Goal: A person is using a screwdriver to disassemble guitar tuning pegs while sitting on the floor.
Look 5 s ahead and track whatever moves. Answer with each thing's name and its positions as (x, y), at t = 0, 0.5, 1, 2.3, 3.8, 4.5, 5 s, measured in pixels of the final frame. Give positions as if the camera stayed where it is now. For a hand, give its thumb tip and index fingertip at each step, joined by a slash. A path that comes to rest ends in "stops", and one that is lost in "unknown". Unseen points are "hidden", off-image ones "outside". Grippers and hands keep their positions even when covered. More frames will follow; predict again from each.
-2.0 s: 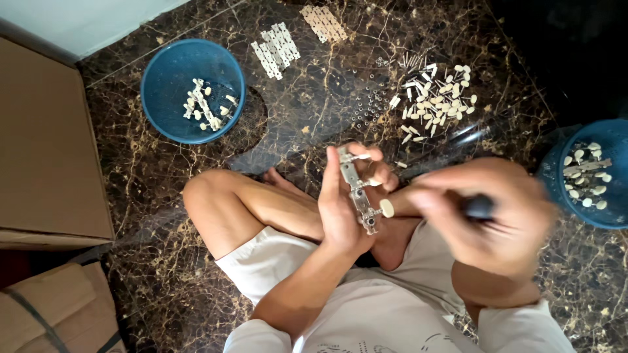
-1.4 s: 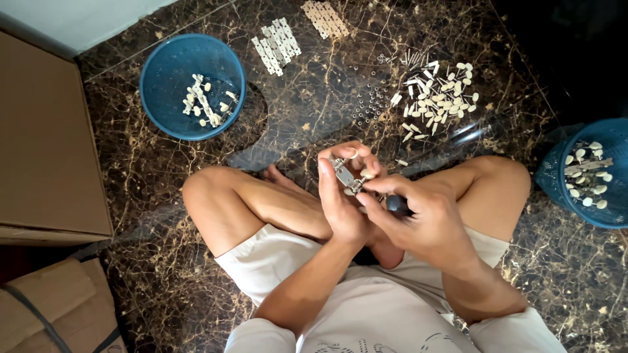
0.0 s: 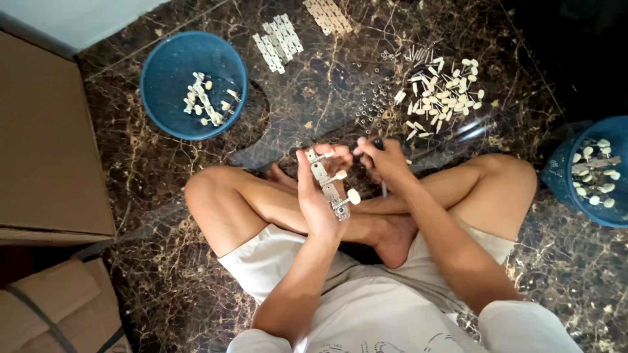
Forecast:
black-handled screwdriver: (380, 157) (358, 208) (328, 158) (479, 136) (443, 219) (440, 202) (430, 205)
metal tuner plate: (327, 184) (348, 180) (297, 182) (344, 161) (345, 188) (354, 181) (356, 179)
cream-knobbed tuning peg: (325, 155) (350, 157) (287, 158) (353, 133) (338, 151) (356, 144) (362, 144)
cream-knobbed tuning peg: (337, 176) (356, 175) (302, 173) (352, 162) (349, 175) hidden hidden
cream-knobbed tuning peg: (350, 198) (365, 191) (316, 186) (354, 188) hidden hidden hidden
left hand: (297, 154)/(326, 151) (329, 150)/(354, 152) (261, 159)/(288, 147) (333, 141)/(371, 121) (337, 173)/(336, 133) (341, 149)/(358, 127) (342, 148)/(365, 123)
right hand: (359, 139)/(358, 151) (351, 162)/(346, 170) (324, 162)/(321, 149) (511, 100)/(488, 142) (541, 222)/(486, 245) (501, 195)/(451, 191) (453, 206)/(466, 171)

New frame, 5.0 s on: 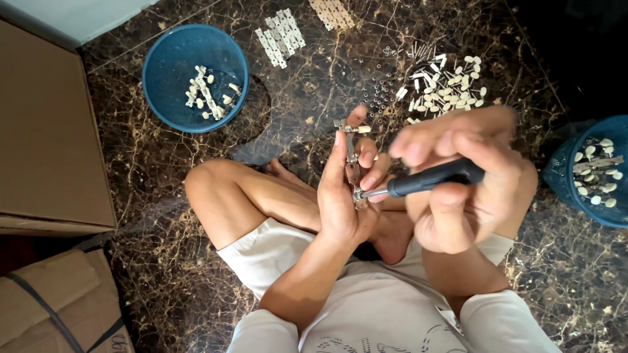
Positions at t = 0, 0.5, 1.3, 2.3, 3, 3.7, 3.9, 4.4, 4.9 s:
black-handled screwdriver: (422, 181) (415, 193) (409, 169) (410, 172) (412, 169) (411, 170) (414, 167) (411, 169) (410, 172)
right hand: (445, 183)/(457, 144) (422, 217)/(469, 174) (415, 163)/(458, 132) (404, 171)/(444, 143) (435, 168)/(457, 132) (430, 177)/(453, 136) (441, 171)/(475, 142) (430, 173)/(480, 135) (425, 176)/(452, 145)

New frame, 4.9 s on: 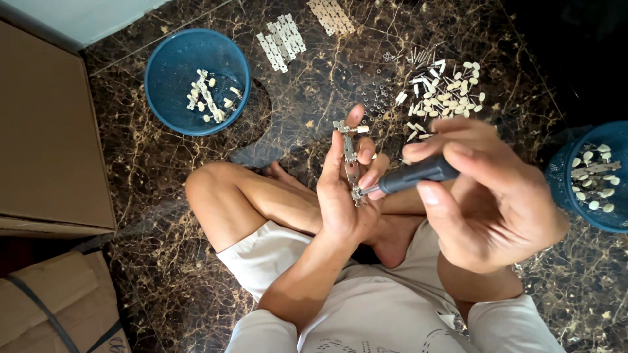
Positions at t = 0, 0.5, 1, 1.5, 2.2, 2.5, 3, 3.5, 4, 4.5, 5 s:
black-handled screwdriver: (410, 176) (438, 200) (393, 203) (386, 189) (488, 187) (481, 186) (470, 187) (416, 194) (409, 193) (247, 126) (247, 126)
metal tuner plate: (350, 164) (342, 160) (335, 167) (334, 161) (358, 174) (358, 175) (358, 176) (356, 171) (356, 171) (349, 170) (340, 165)
cream-knobbed tuning peg: (358, 129) (346, 125) (331, 135) (326, 133) (364, 139) (365, 139) (366, 140) (363, 136) (364, 136) (354, 136) (338, 135)
cream-knobbed tuning peg: hidden (370, 178) (359, 177) (352, 173) (386, 196) (387, 197) hidden hidden hidden (376, 191) (367, 178)
left hand: (336, 135)/(359, 108) (325, 136)/(346, 105) (316, 153)/(326, 116) (316, 146)/(321, 119) (340, 145)/(365, 120) (339, 146)/(366, 121) (342, 145)/(368, 121) (341, 143)/(364, 119) (340, 141)/(364, 120) (334, 142)/(356, 118) (322, 149)/(335, 120)
right hand: (425, 181)/(452, 151) (381, 198)/(389, 191) (355, 195)/(357, 186) (350, 188)/(356, 179) (583, 176)/(497, 180) (566, 178)/(485, 182) (546, 187)/(502, 166) (413, 206)/(451, 170) (403, 212)/(446, 173) (416, 98)/(414, 99) (358, 191)/(367, 182)

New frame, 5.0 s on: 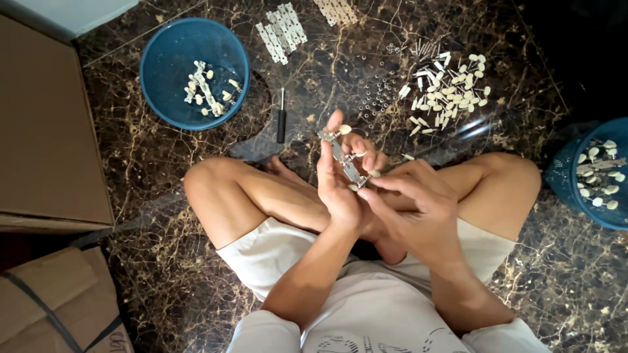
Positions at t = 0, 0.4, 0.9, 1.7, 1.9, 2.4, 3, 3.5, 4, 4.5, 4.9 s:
metal tuner plate: (343, 162) (342, 161) (330, 153) (348, 153) (345, 156) (337, 151) (353, 159) (359, 159) (350, 148) (363, 145) (367, 145)
cream-knobbed tuning peg: (341, 131) (339, 135) (330, 131) (358, 131) (353, 133) (351, 139) (371, 148) (379, 164) (433, 140) (485, 116) (485, 116)
cream-knobbed tuning peg: (355, 155) (351, 155) (337, 147) (357, 150) (353, 151) (345, 158) (359, 168) (358, 161) (358, 153) (371, 148) (396, 140)
cream-knobbed tuning peg: (371, 176) (366, 172) (343, 165) (360, 167) (357, 167) (343, 174) (354, 183) (354, 176) (353, 169) (368, 164) (366, 167)
left hand: (325, 145)/(339, 116) (325, 148)/(334, 119) (313, 135)/(328, 116) (340, 132)/(359, 124) (337, 134)/(355, 129) (345, 136)/(349, 141) (355, 153)/(364, 158) (358, 161)/(364, 165) (354, 143)/(355, 138) (360, 150)/(365, 148) (361, 155)/(367, 156)
right hand: (362, 190)/(372, 180) (356, 187)/(364, 178) (378, 136)/(381, 133) (350, 155)/(346, 161) (350, 157)/(346, 157) (434, 117)/(433, 110) (364, 155)/(365, 150) (372, 167)/(371, 171) (483, 110)/(484, 110) (378, 154)/(379, 137) (374, 153)/(373, 152)

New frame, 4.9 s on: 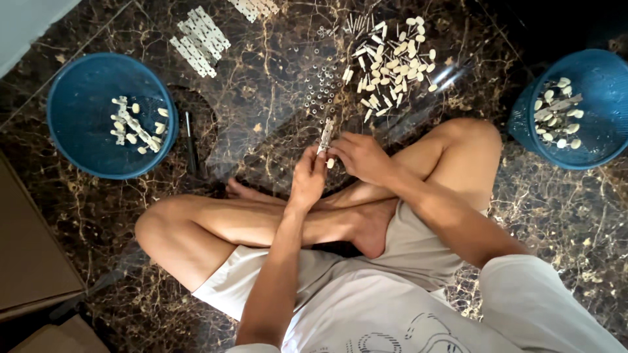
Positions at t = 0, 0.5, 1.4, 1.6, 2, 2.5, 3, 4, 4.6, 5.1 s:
metal tuner plate: (325, 140) (315, 133) (316, 128) (317, 129) (309, 134) (300, 136) (263, 121) (219, 112) stops
three-peg tuner assembly: (161, 129) (161, 129) (161, 129) (161, 129) (161, 129) (161, 129) (161, 129) (161, 129) (166, 142) (171, 154)
cream-knobbed tuning peg: (352, 130) (382, 111) hidden hidden hidden hidden hidden hidden hidden hidden
cream-knobbed tuning peg: (329, 163) (324, 154) (327, 146) (325, 149) (316, 164) (423, 93) hidden hidden hidden hidden
left hand: (321, 153)/(328, 151) (316, 148)/(318, 143) (318, 150)/(318, 142) (318, 150)/(319, 143) (309, 145)/(313, 140) (301, 146)/(301, 142) (271, 122)/(272, 122) (212, 88)/(215, 91) (161, 124)/(160, 122) (146, 142)/(162, 145)
right hand: (331, 150)/(330, 148) (385, 112)/(384, 110) (326, 153)/(323, 141) (327, 151)/(326, 144) (317, 166)/(322, 169) (417, 97)/(424, 94) (407, 87)/(408, 86) (404, 90)/(403, 94) (392, 94)/(392, 97) (307, 143)/(302, 136)

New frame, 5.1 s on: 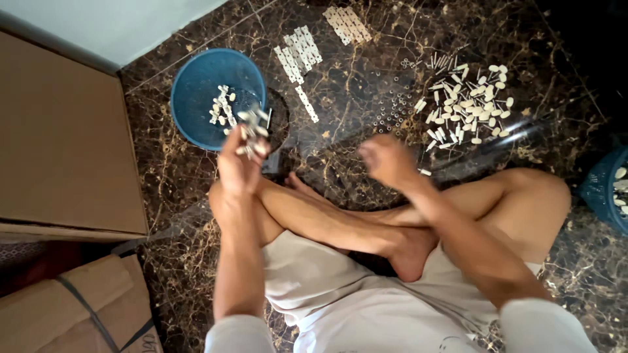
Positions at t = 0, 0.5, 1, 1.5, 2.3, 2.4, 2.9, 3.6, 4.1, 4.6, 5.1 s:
black-handled screwdriver: (268, 126) (278, 124) (302, 131) (513, 192) (470, 223) (473, 226) (495, 216) (416, 242) (425, 271) hidden hidden
three-peg tuner assembly: (253, 134) (270, 148) (316, 168) (394, 216) (395, 211) (394, 216) (398, 237) (384, 240) (391, 246) (386, 247) (382, 245)
left hand: (237, 121)/(247, 127) (253, 139)/(267, 143) (303, 156)/(313, 143) (384, 215)/(396, 191) (385, 216)/(394, 190) (383, 213)/(394, 187) (383, 227)/(399, 200) (364, 229)/(386, 200) (396, 256)/(388, 205) (390, 256)/(380, 202) (387, 253)/(375, 201)
right hand: (365, 157)/(362, 150) (281, 127)/(275, 131) (383, 128)/(383, 141) (587, 215)/(524, 240) (580, 235)/(503, 256) (578, 237)/(500, 260) (556, 236)/(525, 207) (465, 234)/(491, 211) (482, 240)/(513, 213) (455, 250)/(514, 264) (456, 279)/(519, 272)

